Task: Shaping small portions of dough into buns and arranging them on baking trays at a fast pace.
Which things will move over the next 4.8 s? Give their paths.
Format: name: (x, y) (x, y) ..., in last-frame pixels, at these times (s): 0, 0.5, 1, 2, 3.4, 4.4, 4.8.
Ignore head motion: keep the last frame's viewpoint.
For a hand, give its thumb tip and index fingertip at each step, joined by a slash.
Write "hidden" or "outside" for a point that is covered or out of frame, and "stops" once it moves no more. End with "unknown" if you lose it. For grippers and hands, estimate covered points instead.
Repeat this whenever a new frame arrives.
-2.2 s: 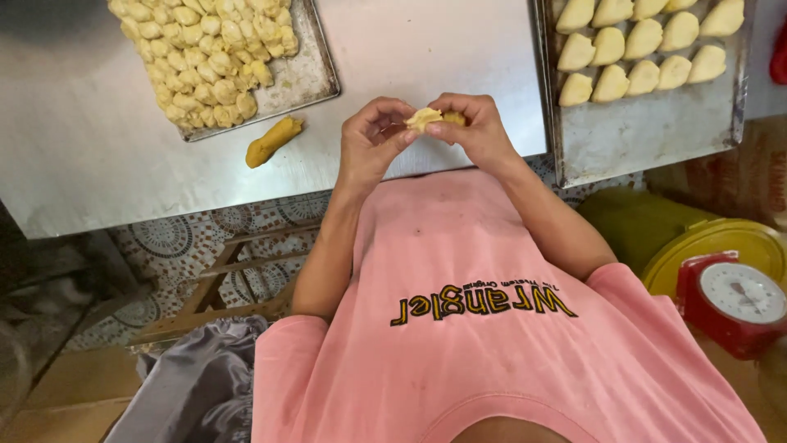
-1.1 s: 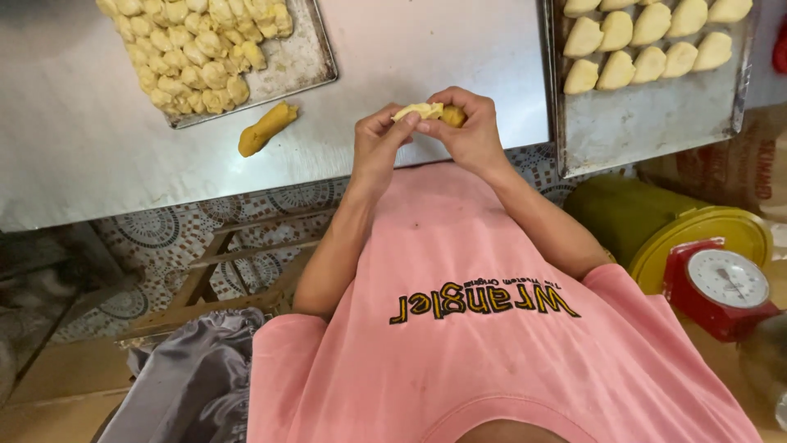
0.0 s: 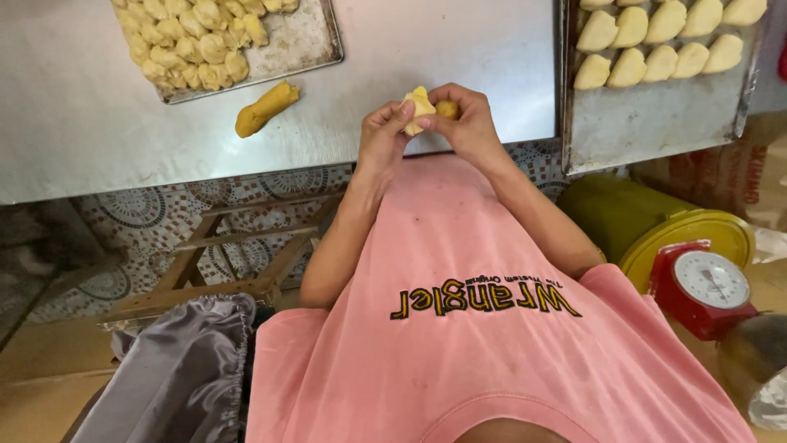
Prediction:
pale dough bun: (418, 108) (406, 97) (410, 90) (390, 84) (438, 86) (446, 101) (446, 103)
small yellow filling lump: (446, 110) (411, 117) (408, 111) (390, 104) hidden hidden hidden
left hand: (410, 102)/(413, 111) (406, 117)/(402, 102) (395, 101)/(397, 87) (376, 72)/(395, 55) (472, 128)/(438, 79) (408, 122)/(417, 66) (337, 121)/(341, 97)
right hand: (419, 120)/(426, 103) (409, 134)/(424, 85) (404, 119)/(408, 85) (393, 117)/(401, 91) (431, 126)/(440, 74) (441, 87)/(433, 77) (449, 112)/(449, 84)

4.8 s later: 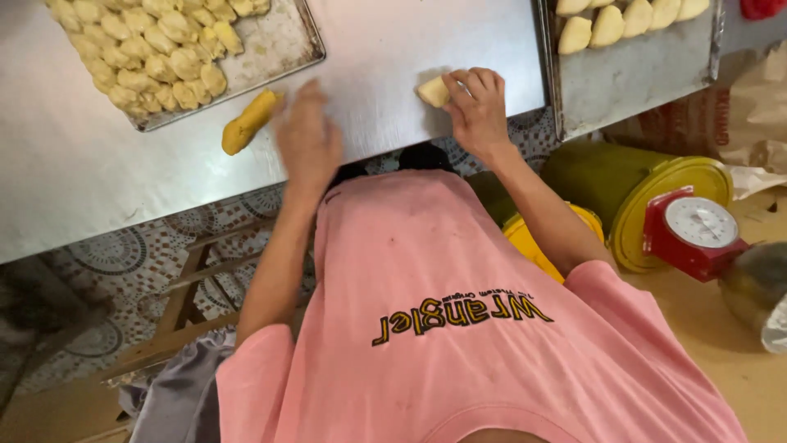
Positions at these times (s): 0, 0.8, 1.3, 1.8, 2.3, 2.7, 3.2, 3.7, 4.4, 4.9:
pale dough bun: (434, 91) (554, 86) (573, 62) (579, 66) stops
yellow filling log: (250, 122) (371, 50) (396, 89) (327, 124) (282, 119) stops
pale dough bun: hidden hidden hidden hidden hidden (371, 59) (456, 75) (419, 75) (432, 63) (437, 56)
small yellow filling lump: hidden hidden hidden hidden (379, 108) (418, 66) (491, 72) (430, 90) (438, 87) (447, 68)
left hand: (333, 124)/(334, 99) (406, 7)/outside (418, 91)/(405, 67) (335, 137)/(318, 120) (228, 43)/(233, 31) (370, 49)/(365, 46) (462, 68)/(458, 82) (426, 84)/(423, 77) (431, 75)/(424, 51) (441, 34)/(446, 14)
right hand: (444, 98)/(441, 69) (579, 87)/(598, 59) (581, 67)/(588, 49) (331, 121)/(329, 106) (368, 99)/(381, 91) (382, 76)/(379, 42) (454, 90)/(458, 64) (428, 107)/(433, 60) (428, 79)/(433, 51) (452, 87)/(457, 48)

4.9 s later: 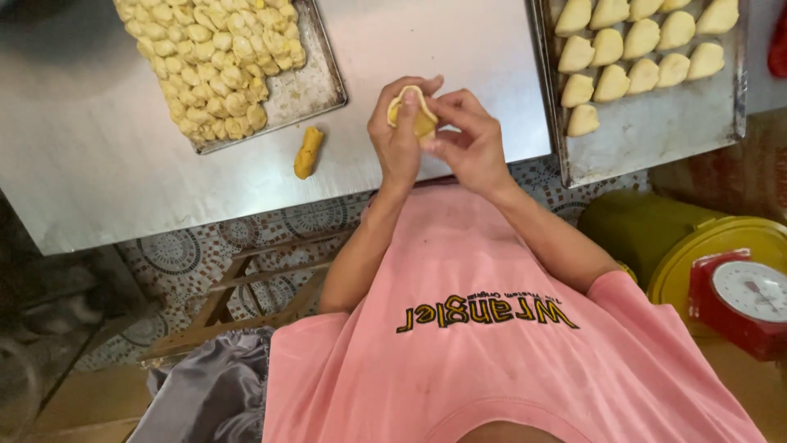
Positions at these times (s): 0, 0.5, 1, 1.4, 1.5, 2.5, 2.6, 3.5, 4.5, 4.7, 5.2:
yellow filling log: (309, 151) (309, 151) (309, 151) (309, 151) (309, 151) (309, 151) (308, 145) (401, 132) (286, 147) (279, 146) (279, 146)
pale dough bun: (411, 112) (451, 151) (441, 116) (428, 121) (428, 122) (425, 135) (454, 132) (614, 118) stops
small yellow filling lump: hidden hidden hidden hidden hidden hidden hidden hidden (372, 123) (393, 136) (388, 123)
left hand: (412, 95)/(419, 80) (490, 170)/(478, 88) (467, 143)/(421, 93) (412, 153)/(375, 114) (381, 158)/(340, 118) (378, 170)/(387, 144) (332, 158)/(318, 133) (433, 133)/(412, 98) (293, 158)/(277, 140) (232, 102)/(233, 84) (289, 91)/(282, 82)
right hand: (423, 137)/(430, 106) (455, 155)/(465, 137) (452, 145)/(460, 94) (412, 110)/(415, 81) (386, 102)/(398, 56) (418, 118)/(423, 97) (405, 111)/(417, 76) (618, 122)/(631, 109) (366, 119)/(368, 112) (390, 131)/(395, 124) (360, 126)/(370, 114)

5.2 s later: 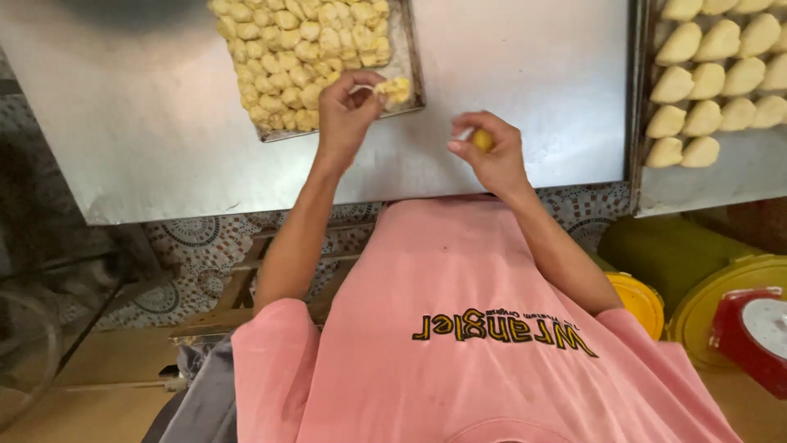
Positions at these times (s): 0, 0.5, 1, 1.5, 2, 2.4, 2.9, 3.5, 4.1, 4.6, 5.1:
pale dough bun: (392, 91) (526, 142) (515, 139) (506, 144) (511, 143) (522, 143) (531, 149) (564, 145) (559, 129) (535, 123) (519, 153)
small yellow filling lump: (482, 140) (517, 142) (556, 143) (542, 143) (514, 158) (524, 157) hidden hidden hidden hidden hidden
left hand: (382, 95)/(378, 86) (535, 147)/(525, 128) (517, 154)/(508, 143) (504, 139)/(502, 147) (517, 166)/(507, 149) (512, 148)/(511, 145) (531, 133)/(547, 118) (566, 134)/(576, 124) (564, 122)/(560, 100) (554, 159)/(526, 114) (373, 166)/(343, 139)
right hand: (452, 140)/(465, 128) (536, 150)/(541, 139) (527, 142)/(527, 140) (517, 150)/(520, 136) (525, 176)/(534, 129) (520, 167)/(526, 131) (530, 155)/(531, 140) (555, 165)/(567, 145) (577, 154)/(576, 129) (527, 160)/(534, 114) (475, 107)/(499, 65)

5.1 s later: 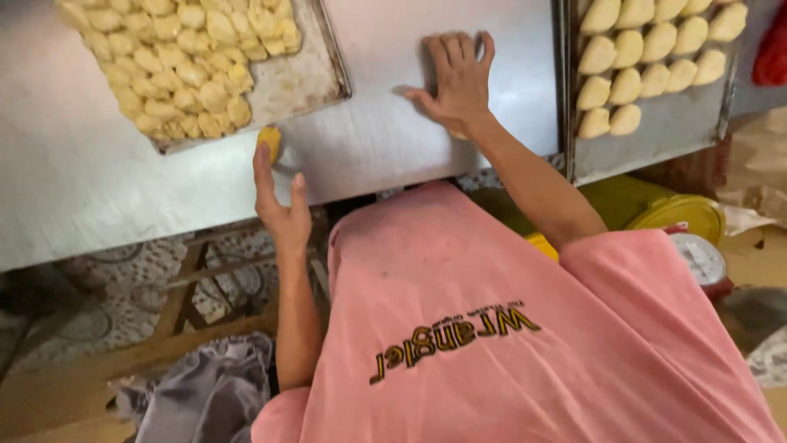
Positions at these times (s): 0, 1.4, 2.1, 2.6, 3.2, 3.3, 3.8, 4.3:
yellow filling log: (268, 144) (273, 139) (504, 137) (330, 150) (265, 123) stops
pale dough bun: (456, 129) (491, 131) (661, 95) stops
pale dough bun: hidden hidden hidden hidden hidden hidden (410, 137) (428, 128)
small yellow filling lump: hidden hidden hidden (373, 130) (369, 143) (365, 151) (458, 121) (469, 120)
left hand: (297, 166)/(255, 138) (292, 136)/(272, 131) (516, 148)/(503, 133) (350, 159)/(328, 141) (212, 98)/(213, 68) (208, 100)/(216, 78) (421, 147)/(406, 120) (424, 120)/(427, 133)
right hand: (402, 83)/(422, 29) (492, 142)/(501, 121) (574, 115)/(594, 79) (370, 134)/(362, 120) (357, 123)/(367, 130) (351, 131)/(361, 138) (419, 135)/(417, 115) (449, 137)/(451, 112)

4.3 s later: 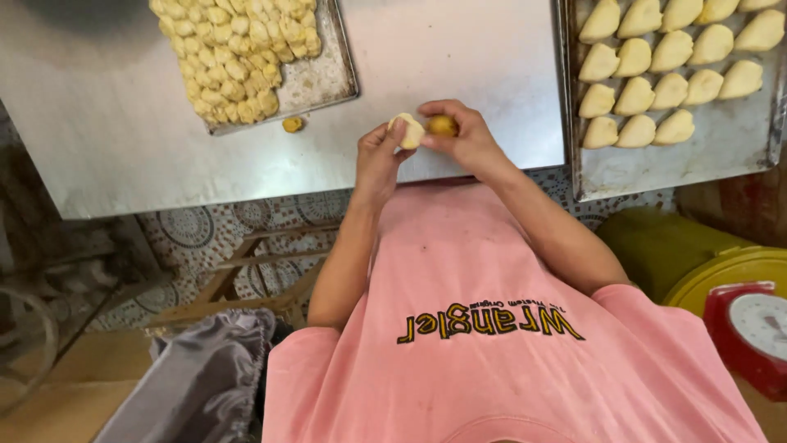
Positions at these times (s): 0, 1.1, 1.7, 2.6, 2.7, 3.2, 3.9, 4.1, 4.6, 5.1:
pale dough bun: (407, 130) (405, 117) (396, 118) (470, 123) (476, 124) (455, 111) (460, 134) (452, 132) (449, 129) (461, 135)
small yellow filling lump: (443, 126) (409, 133) (398, 131) hidden hidden hidden hidden hidden hidden hidden
left hand: (405, 123)/(410, 136) (402, 126)/(400, 108) (385, 103)/(414, 100) (501, 113)/(492, 89) (498, 125)/(468, 80) (422, 148)/(388, 103) (384, 165)/(382, 130) (392, 171)/(393, 141) (405, 161)/(402, 129) (378, 144)/(373, 113)
right hand: (424, 139)/(427, 116) (406, 137)/(410, 107) (392, 148)/(401, 117) (495, 130)/(498, 107) (496, 137)/(508, 96) (432, 108)/(444, 79) (465, 139)/(464, 129) (450, 160)/(455, 148) (438, 142)/(457, 99) (461, 148)/(466, 122)

